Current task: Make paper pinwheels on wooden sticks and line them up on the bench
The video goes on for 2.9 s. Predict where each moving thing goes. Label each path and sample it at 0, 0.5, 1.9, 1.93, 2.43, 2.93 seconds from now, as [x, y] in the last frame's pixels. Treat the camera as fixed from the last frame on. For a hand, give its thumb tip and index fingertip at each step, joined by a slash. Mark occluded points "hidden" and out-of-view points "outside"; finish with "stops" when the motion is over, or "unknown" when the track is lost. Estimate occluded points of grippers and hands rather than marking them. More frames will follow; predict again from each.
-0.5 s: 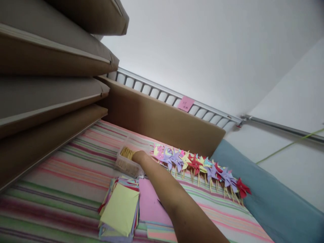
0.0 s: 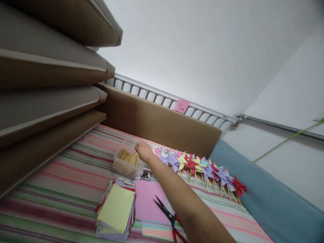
wooden stick: [136, 146] outside hidden hidden hidden hidden
right hand: [134, 153]/[134, 149] outside unknown

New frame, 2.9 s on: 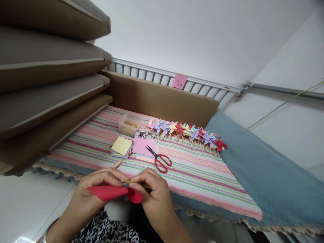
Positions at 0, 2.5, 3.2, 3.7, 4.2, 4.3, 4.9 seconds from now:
red paper pinwheel: [117, 194] hidden [153, 150] [145, 151] [144, 149] [145, 149] [145, 152]
wooden stick: [128, 182] hidden [160, 171] [153, 174] [150, 171] [152, 171] [151, 173]

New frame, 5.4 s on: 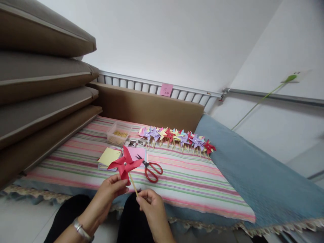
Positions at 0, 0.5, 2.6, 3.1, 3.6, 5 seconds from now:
red paper pinwheel: [125, 163] [130, 162] hidden [150, 136] stops
wooden stick: [134, 186] [137, 185] hidden [151, 146] stops
left hand: [130, 179]/[128, 180] [129, 183]/[126, 189] unknown

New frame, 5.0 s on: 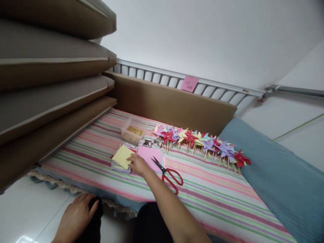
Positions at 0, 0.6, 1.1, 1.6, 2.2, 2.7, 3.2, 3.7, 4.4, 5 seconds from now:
yellow paper square: [123, 156] [125, 157] [112, 179] [104, 194] [101, 196] [95, 211] [100, 220] [106, 218] [107, 219] [110, 217]
red-handled scissors: [165, 172] [165, 172] [165, 172] [170, 175] outside outside outside outside outside outside
left hand: [97, 200]/[97, 197] [119, 171]/[128, 171] [115, 182]/[115, 176] [106, 197]/[108, 190] [101, 204]/[104, 196] [97, 217]/[100, 209] [101, 228]/[106, 217] [108, 227]/[112, 214] [107, 228]/[114, 212] [111, 224]/[116, 212]
right hand: [129, 165]/[126, 159] [140, 164]/[134, 158] [162, 184]/[159, 175] [174, 186]/[171, 173] outside outside outside outside outside outside

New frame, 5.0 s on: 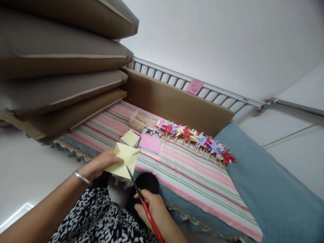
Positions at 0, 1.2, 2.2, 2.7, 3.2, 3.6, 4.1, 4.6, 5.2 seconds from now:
yellow paper square: [124, 161] [128, 160] [127, 163] [127, 162] [128, 168] [137, 176] [127, 163] stops
red-handled scissors: [142, 198] [149, 174] [144, 199] [145, 200] [162, 195] [157, 172] [150, 180] [146, 202] [146, 201]
left hand: [125, 162]/[127, 159] [133, 162]/[132, 159] [128, 164]/[129, 162] [129, 164]/[130, 162] [129, 169]/[131, 167] [137, 170]/[140, 167] [131, 163]/[131, 160] stops
right hand: [138, 208]/[133, 203] [139, 178]/[142, 169] [135, 206]/[134, 203] [136, 206]/[135, 203] [155, 202]/[152, 183] [146, 175]/[149, 165] [139, 183]/[142, 174] [138, 207]/[136, 206] [139, 205]/[137, 206]

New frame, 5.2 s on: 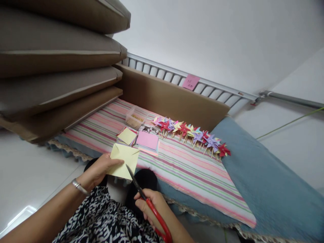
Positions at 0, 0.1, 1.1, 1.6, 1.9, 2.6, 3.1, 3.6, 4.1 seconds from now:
yellow paper square: [124, 161] [124, 161] [121, 158] [132, 177] [134, 165] [123, 161] [125, 162] [125, 162] [120, 159]
red-handled scissors: [143, 196] [143, 196] [148, 199] [152, 168] [154, 166] [146, 198] [146, 197] [146, 197] [153, 202]
left hand: [126, 162]/[127, 159] [126, 162]/[127, 159] [124, 160]/[125, 158] [134, 175]/[138, 172] [132, 164]/[135, 162] [125, 161]/[125, 160] [128, 163]/[129, 161] [128, 163]/[129, 160] [123, 160]/[123, 159]
right hand: [136, 201]/[134, 201] [136, 200]/[134, 201] [146, 209]/[140, 198] [143, 175]/[144, 161] [144, 167]/[148, 158] [139, 203]/[137, 202] [138, 203]/[138, 204] [138, 204]/[138, 206] [152, 211]/[145, 199]

